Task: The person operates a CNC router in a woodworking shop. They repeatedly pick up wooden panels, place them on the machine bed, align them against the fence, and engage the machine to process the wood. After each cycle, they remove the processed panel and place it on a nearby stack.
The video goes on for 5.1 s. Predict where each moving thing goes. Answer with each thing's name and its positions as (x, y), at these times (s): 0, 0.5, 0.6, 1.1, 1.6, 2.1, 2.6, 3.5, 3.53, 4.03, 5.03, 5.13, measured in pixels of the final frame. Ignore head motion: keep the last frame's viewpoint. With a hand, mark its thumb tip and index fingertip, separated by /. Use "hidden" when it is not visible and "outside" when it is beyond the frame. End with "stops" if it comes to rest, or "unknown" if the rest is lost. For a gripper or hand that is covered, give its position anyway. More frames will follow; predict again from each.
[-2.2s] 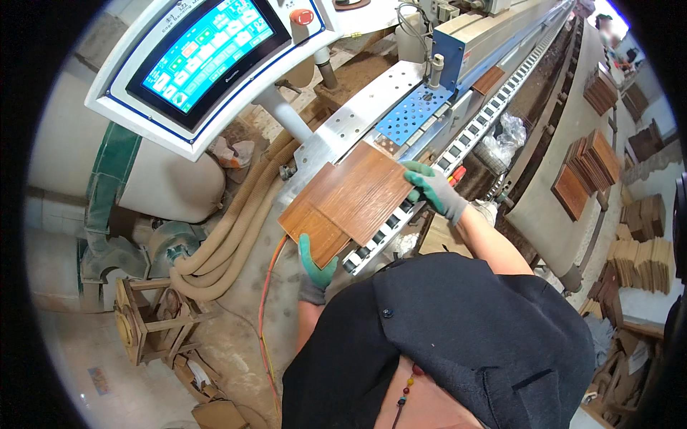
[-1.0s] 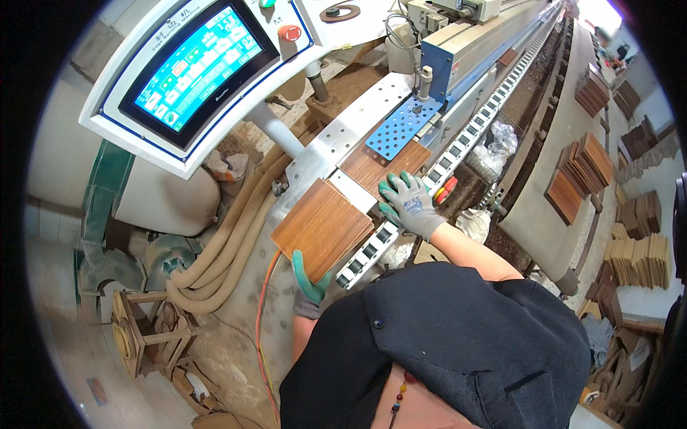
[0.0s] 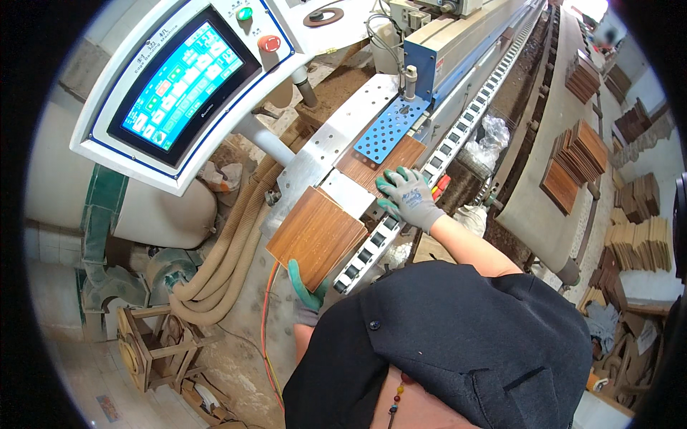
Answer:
brown wood-grain panel: (379, 166) (413, 138) (422, 132) (463, 81) (463, 81) (463, 81) (463, 81) (463, 81) (463, 81) hidden hidden hidden
brown wood-grain panel: (316, 236) (316, 237) (316, 236) (319, 232) (376, 184) (370, 173) (374, 170) (380, 166) (380, 166) (374, 171) (444, 110) (444, 110)
right hand: (382, 202)/(381, 180) (406, 169)/(404, 150) (413, 160)/(410, 141) (361, 209)/(364, 201) (416, 161)/(412, 154) (388, 194)/(390, 169) (372, 213)/(372, 189) (370, 210)/(371, 190) (370, 210)/(371, 190) (372, 212)/(372, 189) (407, 153)/(409, 143) (383, 183)/(384, 176)

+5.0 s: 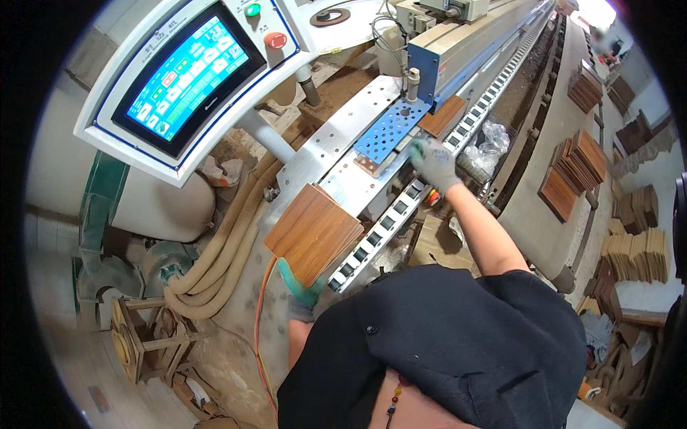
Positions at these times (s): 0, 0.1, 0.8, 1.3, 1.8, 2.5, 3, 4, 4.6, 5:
brown wood-grain panel: (312, 234) (308, 236) (367, 188) (360, 179) (363, 176) (370, 176) (380, 173) (444, 116) (464, 87) (464, 87)
brown wood-grain panel: hidden hidden (306, 239) (306, 237) (309, 235) (313, 236) (317, 234) (318, 233) (322, 224) (367, 175)
brown wood-grain panel: hidden hidden hidden hidden hidden hidden hidden hidden (302, 246) (318, 232)
right hand: (407, 155)/(409, 145) (382, 183)/(383, 177) (417, 164)/(413, 159) (384, 196)/(383, 172) (371, 209)/(370, 192) (371, 210)/(370, 193) (371, 210)/(369, 193) (420, 142)/(424, 134) (380, 195)/(375, 186) (416, 161)/(414, 147)

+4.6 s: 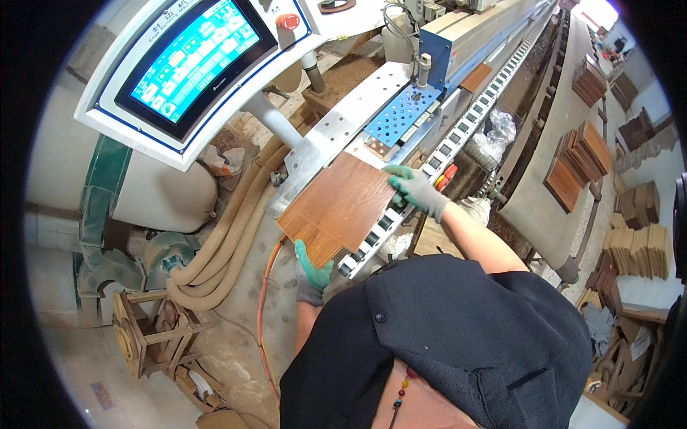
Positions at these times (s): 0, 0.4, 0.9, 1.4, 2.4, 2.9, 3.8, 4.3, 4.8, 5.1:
brown wood-grain panel: (346, 199) (383, 156) (391, 150) (405, 144) (416, 132) (441, 113) (514, 45) stops
brown wood-grain panel: (309, 232) (326, 218) (327, 215) (329, 215) (335, 210) (336, 208) (344, 212) (391, 157) (395, 154) (396, 151)
left hand: (327, 256)/(304, 237) (330, 260)/(302, 239) (328, 261)/(300, 241) (329, 261)/(297, 243) (322, 253)/(302, 235) (294, 242)/(309, 237) (325, 258)/(305, 242) stops
right hand: (390, 180)/(384, 171) (425, 146)/(422, 133) (380, 193)/(379, 172) (382, 194)/(379, 175) (383, 193)/(380, 175) (418, 148)/(416, 131) (373, 201)/(365, 186) (430, 147)/(425, 136) (384, 192)/(383, 171) (386, 189)/(384, 172)

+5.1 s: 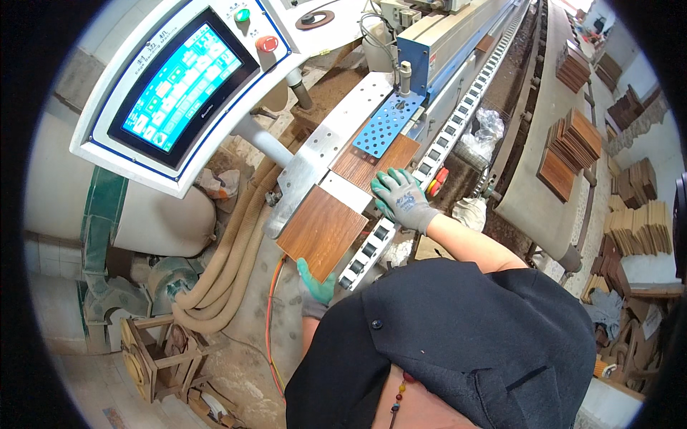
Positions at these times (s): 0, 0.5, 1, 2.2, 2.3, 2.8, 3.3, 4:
brown wood-grain panel: (374, 166) (373, 162) (381, 153) (441, 99) (449, 85) stops
brown wood-grain panel: (321, 233) (321, 231) (322, 229) (324, 229) (323, 229) (322, 223) (366, 170) (361, 164)
right hand: (379, 200)/(376, 182) (379, 201)/(375, 182) (379, 201)/(376, 184) (416, 141)/(415, 124) (395, 168)/(391, 150) (371, 206)/(363, 193) (414, 159)/(410, 145) (375, 205)/(372, 187)

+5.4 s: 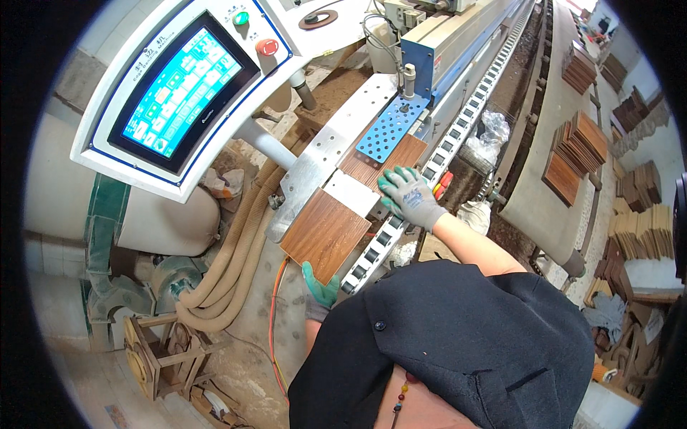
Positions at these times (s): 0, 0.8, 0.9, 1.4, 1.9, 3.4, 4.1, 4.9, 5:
brown wood-grain panel: (381, 163) (446, 105) (452, 91) (452, 91) (452, 91) hidden hidden hidden hidden
brown wood-grain panel: (325, 236) (325, 236) (325, 235) (332, 224) (378, 166) (380, 160) (398, 149) (427, 95) (427, 95)
left hand: (334, 276)/(307, 264) (334, 278)/(309, 261) (335, 278)/(310, 263) (307, 267)/(318, 256) (336, 254)/(308, 247) (361, 246)/(338, 230) (357, 249)/(333, 233) (492, 187)/(490, 183) (515, 176)/(512, 178)
right hand: (385, 198)/(383, 180) (425, 135)/(428, 125) (407, 158)/(411, 152) (354, 250)/(341, 226) (402, 177)/(398, 157) (389, 203)/(382, 188) (401, 185)/(394, 170) (561, 193)/(566, 190) (575, 211)/(578, 210)

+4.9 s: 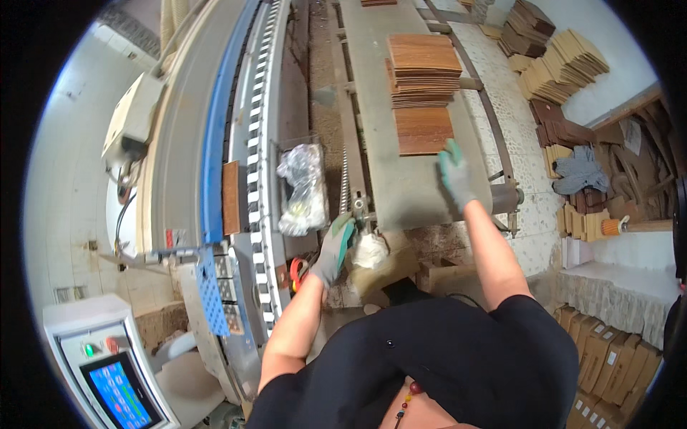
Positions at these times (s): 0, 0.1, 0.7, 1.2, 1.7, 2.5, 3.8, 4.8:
brown wood-grain panel: (424, 130) (424, 130) (423, 140) (410, 203) (287, 358) (247, 319) (235, 239) (214, 183)
brown wood-grain panel: hidden hidden hidden hidden hidden (271, 386) (263, 389) (252, 302)
small stack of brown wooden panels: hidden hidden (422, 147) (409, 209) (299, 340) (274, 387) (266, 390) (264, 376)
left hand: (348, 227)/(347, 217) (369, 182)/(371, 179) (408, 153)/(402, 156) (390, 212)/(394, 209) (280, 371)/(286, 346) (280, 412)/(274, 397) (295, 398)/(267, 401) (272, 398)/(271, 387)
right hand: (431, 157)/(437, 142) (467, 147)/(471, 139) (444, 145)/(452, 141) (441, 209)/(437, 201) (324, 323)/(311, 295) (256, 282)/(251, 274) (250, 258)/(242, 243) (262, 275)/(253, 266)

